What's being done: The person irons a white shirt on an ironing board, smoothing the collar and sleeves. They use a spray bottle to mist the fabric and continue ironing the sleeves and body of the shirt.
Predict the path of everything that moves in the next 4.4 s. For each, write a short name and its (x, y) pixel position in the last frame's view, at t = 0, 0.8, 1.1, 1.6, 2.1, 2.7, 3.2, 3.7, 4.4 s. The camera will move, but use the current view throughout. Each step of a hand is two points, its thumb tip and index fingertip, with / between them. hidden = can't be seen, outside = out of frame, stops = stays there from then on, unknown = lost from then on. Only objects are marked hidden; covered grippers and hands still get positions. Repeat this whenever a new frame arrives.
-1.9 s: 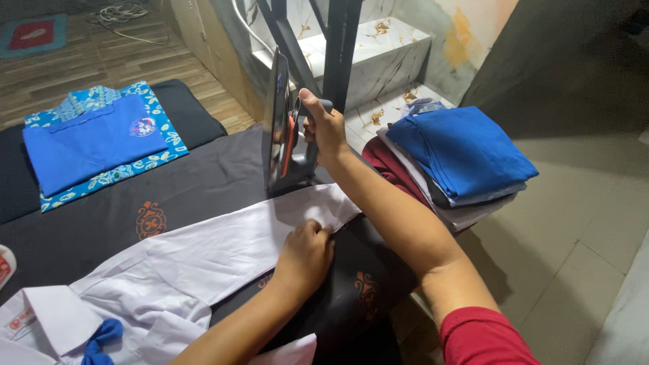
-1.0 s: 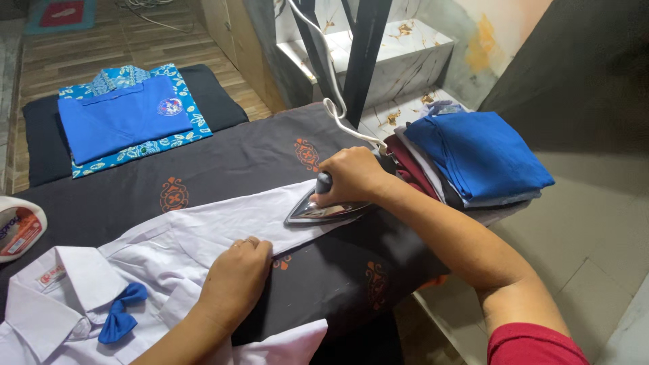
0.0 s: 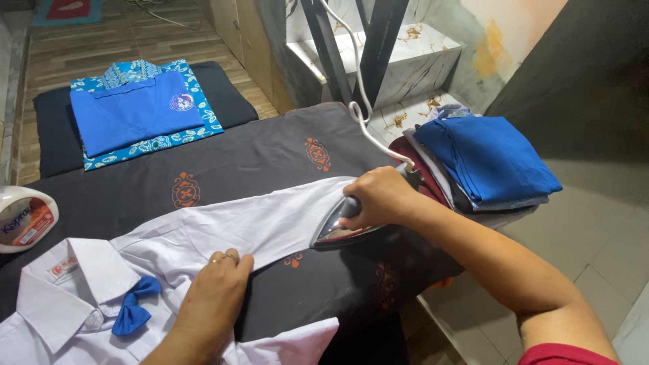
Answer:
dark clothes iron with white cord: (355, 215) (326, 227) (298, 240) (319, 230) (298, 233) (312, 215) (262, 210) (278, 214) (295, 216)
white shirt with blue bow tie: (177, 276) (191, 288) (189, 286) (185, 295) (185, 285) (193, 276) (188, 276) (197, 275) (197, 277)
left hand: (236, 282)/(243, 271) (222, 210)/(207, 204) (210, 210)/(192, 208) (229, 272)/(190, 213) (232, 289)/(180, 221) (168, 223)/(145, 211) (165, 231)/(155, 219) (211, 211)/(203, 204) (225, 203)/(217, 205)
right hand: (342, 227)/(357, 203) (302, 231)/(322, 209) (274, 247)/(294, 222) (298, 238)/(316, 213) (278, 241)/(294, 214) (289, 218)/(306, 194) (223, 206)/(248, 193) (244, 215)/(268, 194) (261, 217)/(285, 199)

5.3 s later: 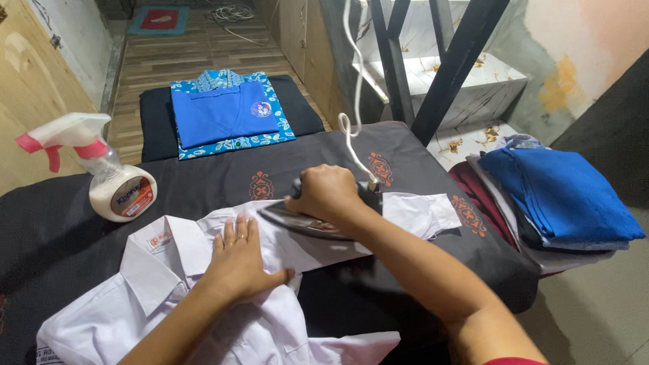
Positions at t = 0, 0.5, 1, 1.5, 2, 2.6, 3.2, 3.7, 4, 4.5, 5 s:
dark clothes iron with white cord: (319, 215) (336, 237) (344, 248) (307, 209) (371, 211) (320, 209) (273, 211) (302, 200) (255, 206) (255, 212) (284, 207)
left hand: (286, 274)/(244, 216) (289, 284)/(240, 221) (290, 284)/(262, 265) (289, 280)/(264, 258) (288, 282)/(262, 256) (176, 234)/(192, 211) (169, 225)/(187, 208) (161, 235)/(170, 237) (184, 220)/(165, 208) (179, 221)/(166, 204) (175, 223)/(162, 207)
right hand: (287, 205)/(310, 194) (302, 229)/(332, 217) (314, 242)/(341, 230) (273, 192)/(299, 189) (345, 208)/(364, 195) (289, 202)/(311, 186) (241, 206)/(263, 192) (273, 196)/(291, 180) (223, 204)/(245, 189) (222, 205)/(245, 192) (253, 201)/(277, 188)

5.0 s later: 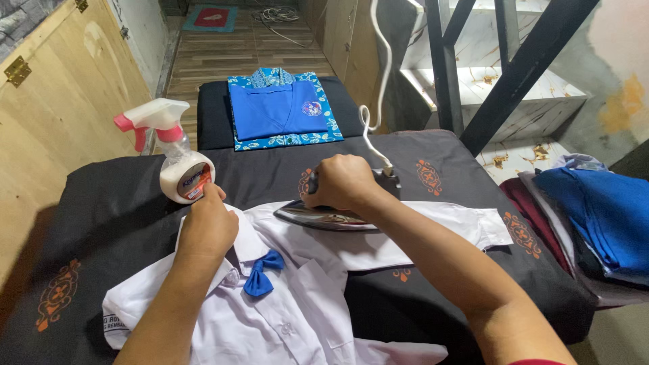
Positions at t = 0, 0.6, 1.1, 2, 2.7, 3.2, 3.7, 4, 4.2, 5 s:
dark clothes iron with white cord: (335, 208) (314, 212) (298, 214) (298, 212) (362, 212) (310, 215) (389, 235) (347, 214) (356, 234) (301, 208)
left hand: (229, 213)/(218, 196) (261, 246)/(255, 242) (258, 250)/(252, 253) (254, 258)/(250, 262) (203, 222)/(182, 217) (202, 222)/(185, 214) (311, 266)/(303, 258) (308, 272)/(303, 265) (307, 274)/(302, 267) (293, 284)/(291, 283)
right hand: (306, 199)/(328, 188) (284, 202)/(306, 192) (265, 203)/(282, 193) (265, 202)/(284, 194) (331, 206)/(353, 191) (278, 208)/(301, 193) (362, 229)/(381, 206) (319, 199)/(341, 191) (329, 225)/(349, 210) (272, 205)/(293, 189)

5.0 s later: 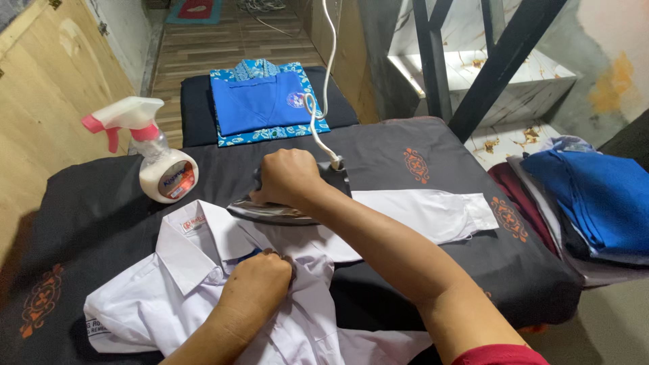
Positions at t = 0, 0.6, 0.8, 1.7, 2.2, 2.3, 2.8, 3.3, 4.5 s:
dark clothes iron with white cord: (286, 203) (375, 240) (347, 215) (401, 215) (449, 207) (464, 210) (474, 209) (416, 219) (479, 216)
left hand: (280, 278)/(278, 277) (291, 277)/(283, 278) (291, 278)/(283, 277) (303, 240)/(297, 217) (329, 241)/(299, 199) (329, 242)/(300, 197) (328, 243)/(301, 198) (316, 235)/(296, 203) (315, 235)/(295, 203)
right hand: (256, 200)/(278, 183) (346, 234)/(368, 221) (318, 207)/(341, 196) (373, 204)/(398, 193) (418, 195)/(442, 185) (436, 199)/(458, 185) (452, 202)/(467, 180) (395, 219)/(407, 197) (459, 215)/(468, 191)

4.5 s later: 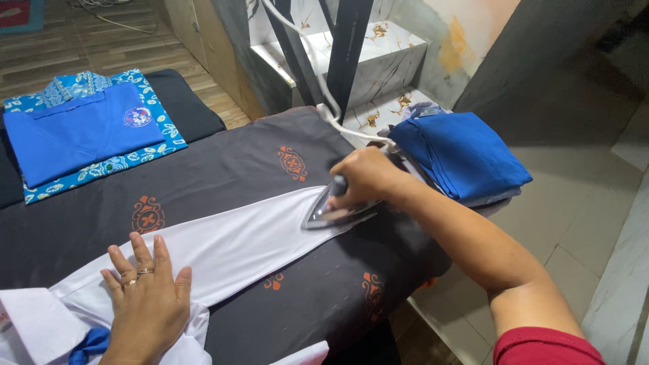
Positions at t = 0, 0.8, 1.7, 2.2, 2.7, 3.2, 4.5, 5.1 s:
dark clothes iron with white cord: (352, 201) (306, 206) (202, 226) (292, 260) (206, 237) (276, 264) (351, 196) (363, 183)
left hand: (186, 270)/(154, 240) (207, 284)/(153, 241) (156, 281)/(116, 254) (158, 279)/(121, 251) (201, 321)/(98, 263) (201, 318)/(107, 261) (212, 291)/(148, 247) (221, 306)/(221, 270)
right hand: (332, 206)/(339, 178) (282, 210)/(295, 186) (159, 223)/(191, 205) (268, 271)/(286, 241) (161, 233)/(194, 219) (245, 268)/(268, 243) (329, 196)/(340, 168) (339, 184)/(350, 158)

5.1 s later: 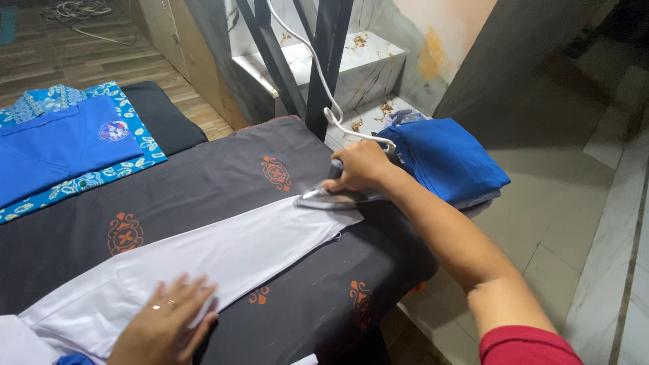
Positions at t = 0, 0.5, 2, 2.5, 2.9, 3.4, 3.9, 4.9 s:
dark clothes iron with white cord: (350, 190) (311, 225) (296, 233) (284, 221) (187, 245) (257, 279) (206, 247) (295, 211)
white shirt with blue bow tie: (117, 330) (117, 323) (110, 347) (111, 349) (124, 347) (120, 348) (111, 351) outside
left hand: (210, 319)/(209, 282) (214, 320)/(223, 301) (188, 333)/(125, 266) (194, 334)/(107, 297) (208, 328)/(183, 338) (126, 305)/(113, 301) (129, 311)/(106, 298) (192, 320)/(136, 258)
right hand: (326, 192)/(336, 165) (295, 235)/(302, 209) (275, 243)/(277, 206) (254, 222)/(275, 201) (144, 245)/(177, 226) (229, 292)/(254, 262) (162, 244)/(195, 227) (267, 216)/(278, 188)

